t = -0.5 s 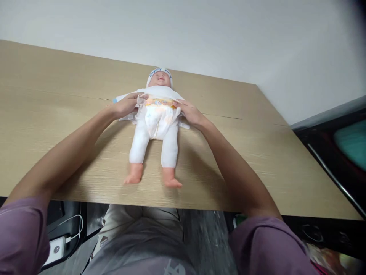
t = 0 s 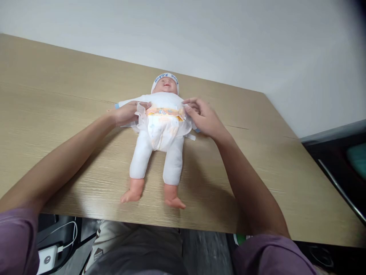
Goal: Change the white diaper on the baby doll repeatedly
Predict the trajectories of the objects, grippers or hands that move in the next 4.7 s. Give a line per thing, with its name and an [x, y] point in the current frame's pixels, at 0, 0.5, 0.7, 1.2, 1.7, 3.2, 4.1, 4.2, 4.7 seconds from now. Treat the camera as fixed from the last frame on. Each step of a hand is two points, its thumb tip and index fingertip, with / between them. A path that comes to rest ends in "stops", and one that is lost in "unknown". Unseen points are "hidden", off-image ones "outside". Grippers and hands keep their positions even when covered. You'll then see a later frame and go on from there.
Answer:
right hand: [183, 105]/[181, 106] [159, 125]/[150, 110] [170, 122]/[164, 106] [190, 135]/[194, 135] [193, 132]/[198, 139] [167, 133]/[157, 118] [140, 131]/[143, 96] [139, 131]/[145, 92] [138, 127]/[144, 88]

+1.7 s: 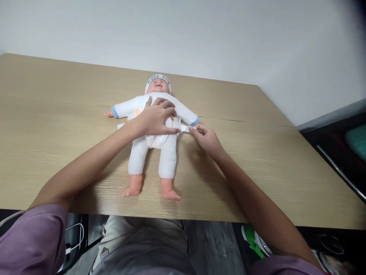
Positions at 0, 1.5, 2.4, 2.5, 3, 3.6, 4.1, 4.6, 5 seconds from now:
left hand: [178, 132]/[175, 119] [129, 125]/[124, 125] [148, 111]/[143, 117] [149, 110]/[144, 117] [152, 108]/[145, 116] [155, 115]/[142, 113] [153, 156]/[147, 156] [154, 147]/[144, 148] [149, 145]/[147, 147]
right hand: [187, 127]/[193, 134] [160, 129]/[150, 116] [136, 131]/[137, 98] [135, 131]/[138, 94] [134, 127]/[137, 91] [179, 136]/[177, 132] [162, 160]/[159, 161] [161, 150]/[162, 152] [162, 155]/[159, 150]

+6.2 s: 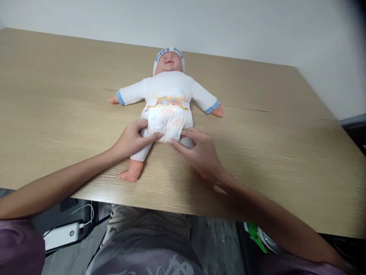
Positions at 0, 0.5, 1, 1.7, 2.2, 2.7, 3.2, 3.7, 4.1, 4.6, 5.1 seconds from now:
baby doll in white outfit: [168, 99] [168, 99] [168, 99] [168, 99] [168, 98] [166, 99] outside [149, 258] outside outside outside
white diaper: [166, 121] [167, 120] [167, 120] [167, 118] [167, 118] [167, 119] outside [174, 260] outside outside outside
left hand: [165, 135]/[159, 132] [164, 130]/[158, 131] [158, 123]/[155, 126] [141, 108]/[134, 101] [144, 96]/[137, 84] [142, 93]/[133, 85] outside/[119, 251] outside/[113, 263] outside outside/[170, 270] outside
right hand: [170, 139]/[177, 143] [171, 136]/[179, 143] [177, 139]/[182, 139] [203, 125]/[201, 121] [191, 102]/[197, 91] [192, 99]/[196, 97] [234, 231]/[228, 201] [171, 220]/[166, 211] [178, 252]/[179, 246] [185, 223]/[182, 215] [173, 260]/[165, 249]

